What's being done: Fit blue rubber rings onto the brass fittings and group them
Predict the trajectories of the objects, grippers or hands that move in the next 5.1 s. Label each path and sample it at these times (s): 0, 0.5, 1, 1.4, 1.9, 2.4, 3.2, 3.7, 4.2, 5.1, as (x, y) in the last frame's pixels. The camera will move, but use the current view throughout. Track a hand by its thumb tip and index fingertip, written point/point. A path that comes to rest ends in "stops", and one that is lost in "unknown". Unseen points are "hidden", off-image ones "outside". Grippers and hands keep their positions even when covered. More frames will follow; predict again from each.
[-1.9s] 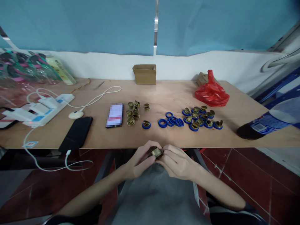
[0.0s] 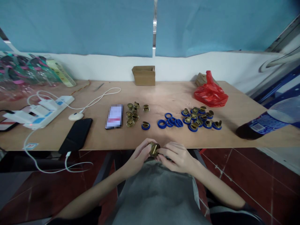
brass fitting: (154, 150) (156, 150) (156, 150) (155, 149) (154, 150) (155, 148) (157, 148) (154, 144) (155, 145) (152, 141)
left hand: (152, 144)/(157, 146) (153, 144)/(158, 147) (154, 144)/(158, 148) (153, 145)/(158, 147) (152, 144)/(158, 146) (153, 145)/(158, 144) (155, 143)/(158, 144) (158, 147)/(155, 141) (158, 149)/(156, 142) (153, 145)/(153, 136)
right hand: (160, 155)/(157, 154) (161, 155)/(159, 155) (161, 155)/(158, 155) (162, 154)/(159, 155) (161, 154)/(158, 154) (160, 156)/(157, 155) (162, 151)/(157, 147) (163, 149)/(160, 148) (163, 147)/(160, 146) (162, 146)/(160, 146)

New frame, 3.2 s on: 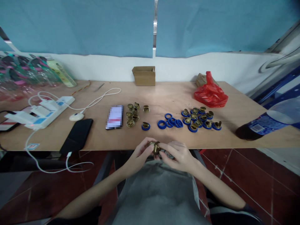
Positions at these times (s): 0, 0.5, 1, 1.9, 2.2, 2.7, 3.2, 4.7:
brass fitting: (157, 149) (154, 145) (155, 146) (152, 142) (154, 145) (159, 143) (186, 106) (186, 108)
left hand: (155, 144)/(158, 145) (158, 147)/(155, 141) (158, 150)/(156, 142) (153, 146)/(153, 136) (155, 148)/(156, 140) (155, 148)/(156, 137) (154, 147)/(158, 140) (154, 147)/(158, 139)
right hand: (162, 151)/(157, 147) (163, 149)/(160, 148) (163, 147)/(160, 146) (162, 147)/(160, 146) (158, 149)/(158, 146) (164, 142)/(164, 144) (188, 104)/(188, 105) (148, 107)/(145, 105)

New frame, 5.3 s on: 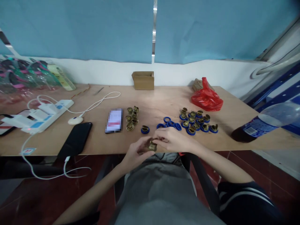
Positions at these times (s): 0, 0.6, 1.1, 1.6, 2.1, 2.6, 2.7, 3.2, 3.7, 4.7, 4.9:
left hand: (153, 151)/(152, 137) (155, 154)/(156, 143) stops
right hand: (154, 141)/(155, 143) (190, 104)/(189, 104) (187, 109)/(187, 107) (185, 109)/(187, 108) (186, 109)/(187, 108) (186, 110)/(188, 108) (186, 109)/(188, 108) (186, 110)/(187, 109) (188, 111)/(185, 108) (189, 108)/(188, 107) (190, 109)/(188, 107)

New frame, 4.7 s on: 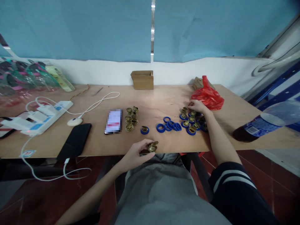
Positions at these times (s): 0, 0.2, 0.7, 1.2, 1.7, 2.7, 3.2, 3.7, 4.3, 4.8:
brass fitting: (152, 147) (153, 147) (153, 147) (153, 147) (153, 147) (153, 147) (152, 144) (146, 143) (152, 152) (151, 154)
left hand: (154, 154)/(156, 145) (154, 154)/(156, 145) (155, 154)/(156, 145) (154, 154)/(156, 145) (155, 154)/(156, 145) (154, 154)/(156, 146) (153, 150)/(155, 140) (150, 150)/(148, 141) (156, 161)/(149, 149) (155, 160)/(152, 152)
right hand: (190, 108)/(188, 107) (191, 108)/(189, 107) (191, 107)/(189, 106) (190, 105)/(189, 104) (185, 108)/(190, 109) (187, 108)/(190, 108) (188, 95)/(190, 97) (174, 125)/(175, 129) (159, 148)/(163, 155) (159, 148)/(163, 155)

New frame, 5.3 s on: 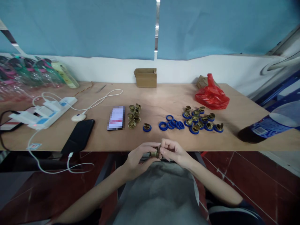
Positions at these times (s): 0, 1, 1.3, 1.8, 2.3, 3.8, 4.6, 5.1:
brass fitting: (155, 153) (156, 153) (156, 154) (155, 154) (156, 153) (154, 147) (183, 136) (209, 133)
left hand: (158, 159)/(156, 152) (157, 159)/(158, 153) (157, 159)/(158, 153) (157, 159)/(155, 151) (155, 158)/(155, 152) (158, 155)/(154, 139) (153, 147)/(156, 134) (154, 147)/(157, 136)
right hand: (160, 149)/(164, 155) (159, 150)/(162, 154) (160, 150)/(163, 154) (158, 152)/(164, 156) (157, 153)/(164, 156) (163, 144)/(165, 142) (186, 132)/(187, 135) (212, 132)/(215, 133)

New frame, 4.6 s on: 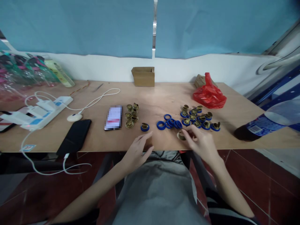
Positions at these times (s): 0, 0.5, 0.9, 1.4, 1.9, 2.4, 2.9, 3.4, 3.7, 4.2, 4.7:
brass fitting: (185, 108) (185, 108) (185, 108) (185, 108) (185, 108) (185, 108) (185, 108) (185, 108) (185, 108) (186, 107) (169, 107)
brass fitting: (181, 135) (206, 132) stops
brass fitting with blue ring: (145, 127) (145, 127) (145, 127) (146, 127) (153, 134) (150, 145) (154, 140) (183, 103) stops
left hand: (151, 147)/(154, 133) (152, 146)/(155, 135) (152, 147)/(155, 136) (153, 146)/(155, 137) (150, 144)/(148, 135) (150, 146)/(152, 141) (152, 147)/(151, 137) (153, 151)/(158, 142) (153, 151)/(158, 141) (152, 151)/(159, 141) (151, 145)/(152, 136)
right hand: (184, 131)/(185, 135) (209, 131)/(212, 131) (183, 125)/(184, 126) (148, 124)/(148, 125) (156, 130)/(157, 133) (152, 141)/(153, 145) (157, 137)/(160, 142) (184, 101)/(185, 103) (187, 99)/(188, 99) (186, 106)/(187, 108) (174, 110)/(175, 113)

